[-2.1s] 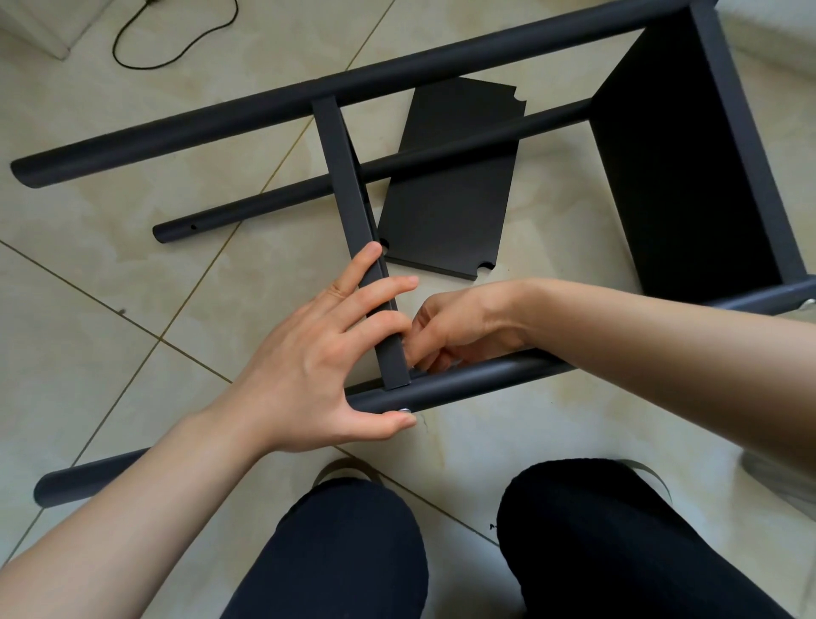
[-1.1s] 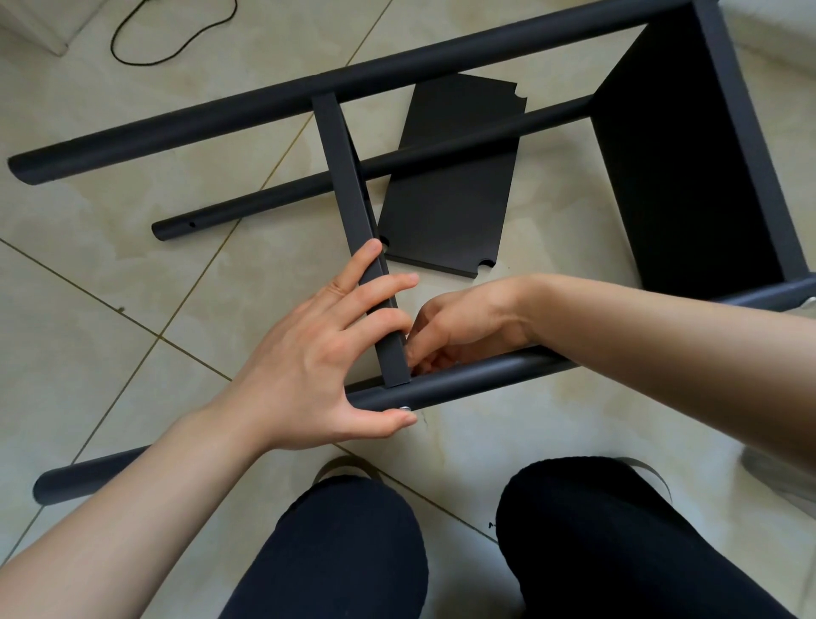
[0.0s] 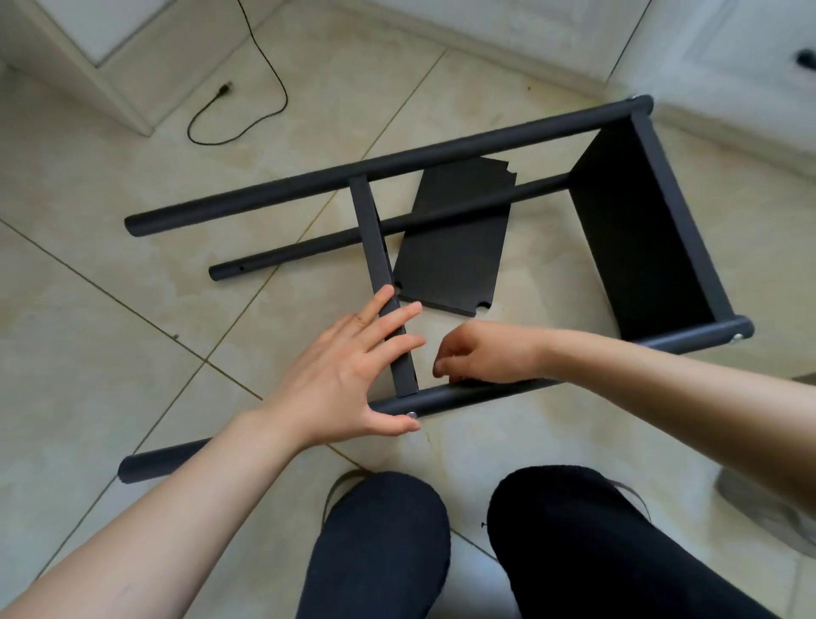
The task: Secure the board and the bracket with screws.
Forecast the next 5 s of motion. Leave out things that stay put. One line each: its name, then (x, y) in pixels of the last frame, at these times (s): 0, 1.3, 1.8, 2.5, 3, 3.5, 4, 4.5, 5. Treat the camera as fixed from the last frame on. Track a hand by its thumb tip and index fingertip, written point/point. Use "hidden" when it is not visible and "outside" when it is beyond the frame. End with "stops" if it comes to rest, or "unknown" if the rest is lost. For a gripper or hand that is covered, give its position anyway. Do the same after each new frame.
black shelf rack with four poles: (384, 286) (383, 293) (394, 260) (706, 59) hidden outside outside outside outside
left hand: (421, 421)/(425, 336) (352, 397)/(358, 399) (332, 331)/(327, 327) outside outside unknown
right hand: (432, 366)/(434, 374) (463, 388)/(444, 379) (472, 358)/(451, 338) (669, 320)/(642, 264) outside outside outside unknown

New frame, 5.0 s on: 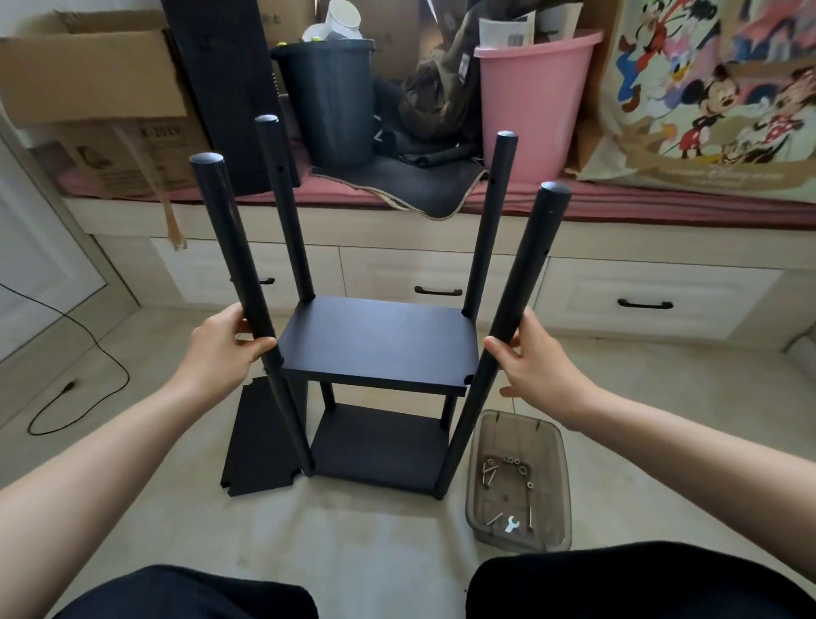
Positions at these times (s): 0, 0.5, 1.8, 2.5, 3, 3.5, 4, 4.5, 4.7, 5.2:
black shelf rack with four poles: (380, 342) (389, 353) (370, 366) (376, 364) (375, 367) (379, 366) (380, 362) (375, 362) (374, 359) (375, 351)
left hand: (272, 341)/(267, 323) (277, 342)/(271, 326) (386, 438)/(421, 372) (386, 419)/(437, 372) (389, 412)/(443, 369) (403, 413)/(447, 370) (400, 410)/(448, 364) (395, 413)/(441, 364) (398, 407)/(439, 360) (429, 413)/(444, 355)
right hand: (486, 335)/(489, 319) (482, 354)/(487, 333) (491, 327)/(507, 307) (481, 307)/(482, 293) (500, 355)/(484, 330) (467, 414)/(445, 395) (459, 374)/(443, 356) (446, 368)/(435, 348) (449, 362)/(435, 338) (453, 352)/(442, 325)

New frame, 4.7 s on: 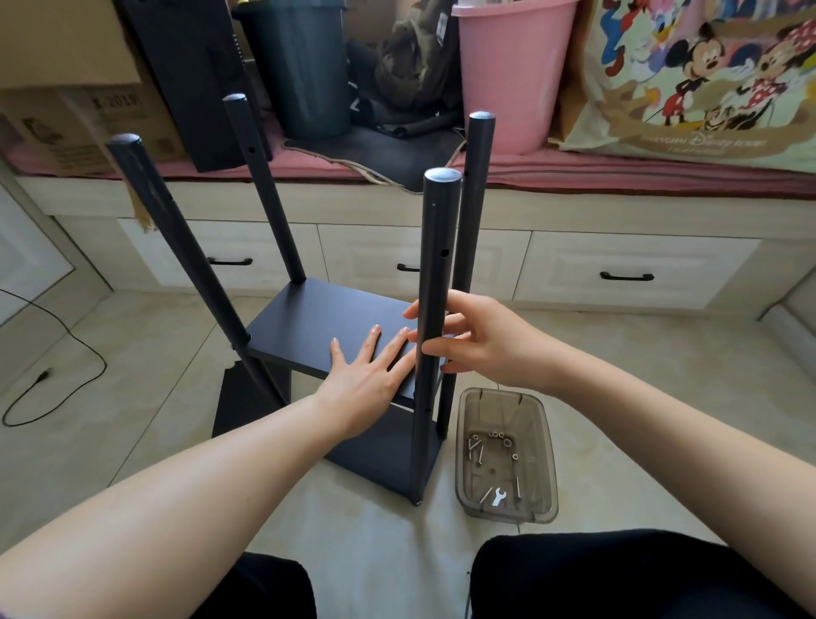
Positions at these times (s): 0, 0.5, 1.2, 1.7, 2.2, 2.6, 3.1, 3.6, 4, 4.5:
black shelf rack with four poles: (348, 340) (350, 332) (349, 323) (354, 321) (358, 322) (360, 323) (356, 324) (347, 326) stops
silver screw: hidden hidden hidden hidden hidden hidden hidden (469, 413) (448, 397) (442, 401)
left hand: (376, 387)/(417, 338) (408, 392)/(422, 334) (449, 376)/(430, 323) (446, 372)/(431, 328) (445, 372)/(427, 332) (443, 371)/(426, 331) (447, 371)/(431, 326) (432, 384)/(426, 348) (381, 387)/(384, 388) (411, 360)/(418, 369)
right hand: (421, 341)/(406, 317) (426, 331)/(414, 303) (430, 320)/(432, 306) (480, 384)/(478, 375) (501, 494)/(489, 483) (487, 488)/(475, 475) (503, 464)/(489, 462) (474, 408)/(479, 404) (446, 407)/(458, 407) (438, 415)/(455, 418)

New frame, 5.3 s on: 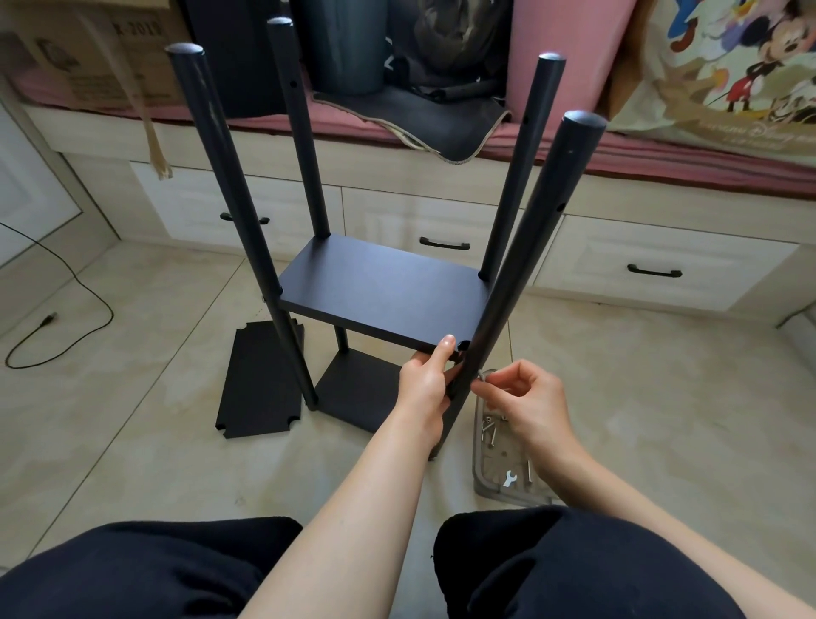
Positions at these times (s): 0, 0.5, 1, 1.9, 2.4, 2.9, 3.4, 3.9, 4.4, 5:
silver screw: (481, 378) (480, 373) (482, 371) (461, 364) (459, 363) (459, 362) (458, 362) (458, 361) hidden hidden
left hand: (450, 339)/(460, 347) (450, 338)/(459, 346) (449, 339)/(459, 345) (452, 346)/(456, 355) (454, 350)/(458, 359) (453, 350)/(457, 359) (454, 349)/(458, 357) (452, 340)/(460, 351) (451, 341)/(450, 342) (440, 372)/(418, 379)
right hand: (470, 386)/(488, 388) (469, 384)/(488, 387) (468, 378)/(491, 376) (459, 372)/(468, 350) (459, 377)/(464, 351) (458, 375)/(466, 355) (457, 381)/(462, 360) (457, 377)/(463, 349) (456, 376)/(462, 342) (459, 376)/(451, 329)

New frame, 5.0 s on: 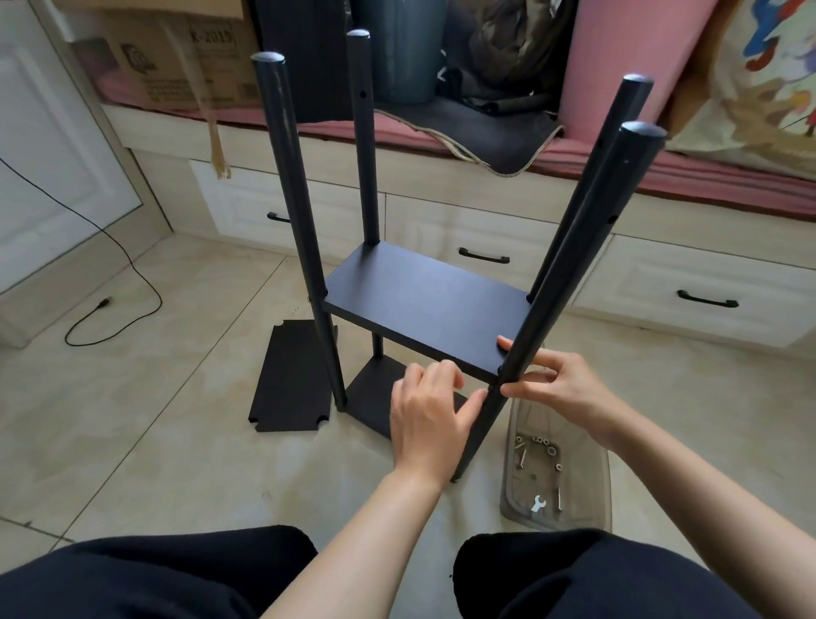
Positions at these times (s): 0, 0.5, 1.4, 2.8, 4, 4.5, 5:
black shelf rack with four poles: (426, 308) (427, 306) (425, 305) (457, 307) (462, 310) (454, 306) (435, 303)
left hand: (483, 388)/(460, 393) (516, 381)/(503, 333) (515, 386)/(515, 328) (506, 379)/(509, 339) (510, 378)/(512, 338) (513, 379)/(507, 340) (513, 382)/(510, 326)
right hand: (502, 394)/(496, 345) (529, 343)/(501, 338) (509, 348)/(496, 354) (529, 437)/(530, 436) (525, 438)/(526, 440) (528, 396)/(517, 401) (504, 370)/(479, 385)

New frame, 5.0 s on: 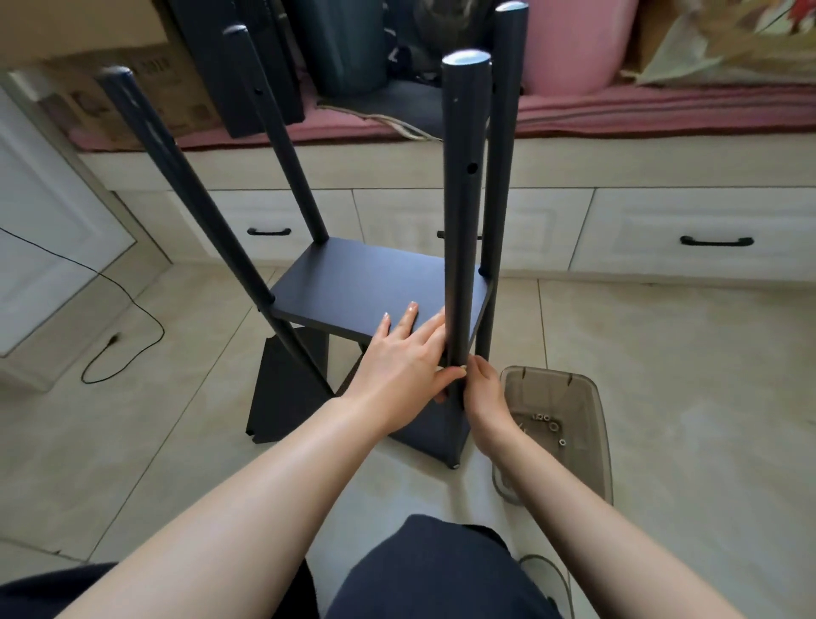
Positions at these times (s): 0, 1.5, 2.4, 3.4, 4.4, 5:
black shelf rack with four poles: (379, 294) (203, 304) (124, 362) (130, 483) (157, 475) (161, 474)
silver screw: hidden hidden (123, 377) (125, 496) (155, 496) (158, 507)
left hand: (462, 365)/(456, 306) (266, 309)/(262, 282) (116, 383)/(96, 350) (116, 504)/(122, 481) (152, 496)/(161, 430) (153, 507)/(177, 445)
right hand: (466, 353)/(444, 371) (312, 297)/(310, 317) (194, 323)/(201, 342) (180, 417)/(196, 423) (187, 430)/(205, 434) (203, 442)/(217, 453)

